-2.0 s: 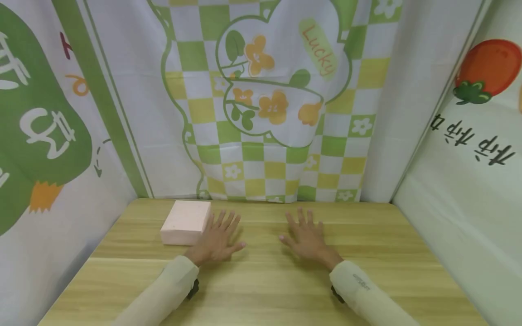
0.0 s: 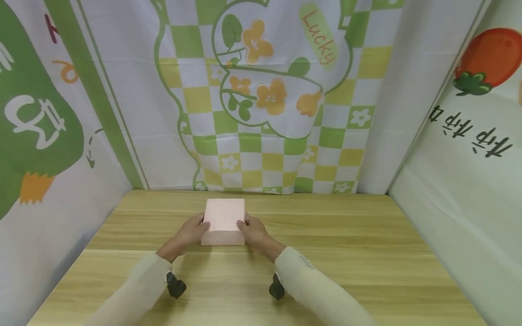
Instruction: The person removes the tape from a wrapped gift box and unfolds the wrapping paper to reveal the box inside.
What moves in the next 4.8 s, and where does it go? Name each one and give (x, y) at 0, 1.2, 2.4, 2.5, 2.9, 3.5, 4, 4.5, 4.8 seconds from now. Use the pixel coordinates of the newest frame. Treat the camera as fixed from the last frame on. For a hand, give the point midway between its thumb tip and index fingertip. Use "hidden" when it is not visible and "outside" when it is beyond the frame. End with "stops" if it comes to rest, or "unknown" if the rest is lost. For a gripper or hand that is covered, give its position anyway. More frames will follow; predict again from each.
gift box: (223, 221) (267, 232) (266, 222) (267, 222) (267, 220) (268, 235) stops
pink wrapping paper: (223, 221) (267, 232) (266, 222) (267, 222) (267, 220) (268, 235) stops
left hand: (214, 217) (258, 228) (250, 203) (250, 204) (252, 215) (256, 227) (260, 233) (269, 233) (272, 233)
right hand: (244, 217) (285, 225) (289, 204) (289, 205) (287, 213) (287, 221) (282, 231) (283, 229) (284, 228)

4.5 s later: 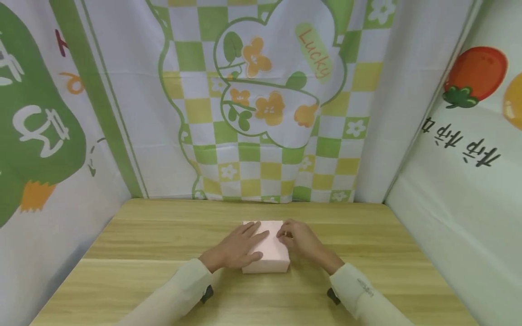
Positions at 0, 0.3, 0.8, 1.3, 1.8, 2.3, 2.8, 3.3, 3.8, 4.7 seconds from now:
gift box: (266, 246) (266, 246) (265, 247) (265, 247) (265, 246) (265, 247) (267, 247) (270, 256) stops
pink wrapping paper: (268, 246) (268, 246) (268, 247) (268, 247) (268, 246) (268, 247) (269, 247) (270, 256) stops
right hand: (282, 237) (282, 235) (283, 236) (282, 236) (287, 236) (293, 235) (296, 228) (288, 231) (288, 236) (288, 247)

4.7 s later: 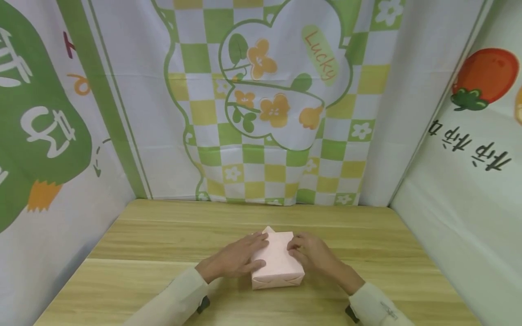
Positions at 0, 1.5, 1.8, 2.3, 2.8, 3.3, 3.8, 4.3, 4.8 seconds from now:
right hand: (292, 250) (294, 247) (298, 246) (305, 246) (308, 244) (299, 243) (299, 234) (296, 249) (296, 246)

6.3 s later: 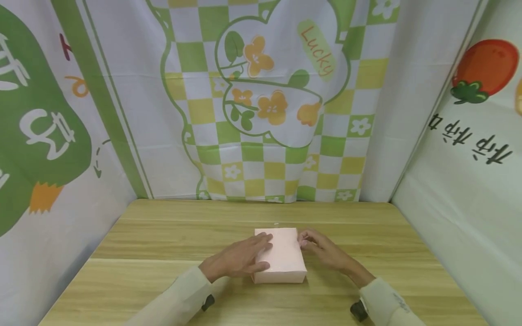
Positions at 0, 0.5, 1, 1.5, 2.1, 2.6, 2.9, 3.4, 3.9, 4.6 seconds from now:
gift box: (280, 254) (279, 254) (280, 254) (279, 253) (279, 254) (277, 247) (275, 246) (273, 240) stops
pink wrapping paper: (279, 254) (279, 254) (279, 255) (279, 253) (279, 254) (277, 248) (275, 249) (272, 240) (273, 256) (269, 275)
right hand: (303, 242) (307, 243) (309, 242) (312, 232) (300, 267) (308, 271) (299, 264) (300, 249) (312, 256) (299, 251)

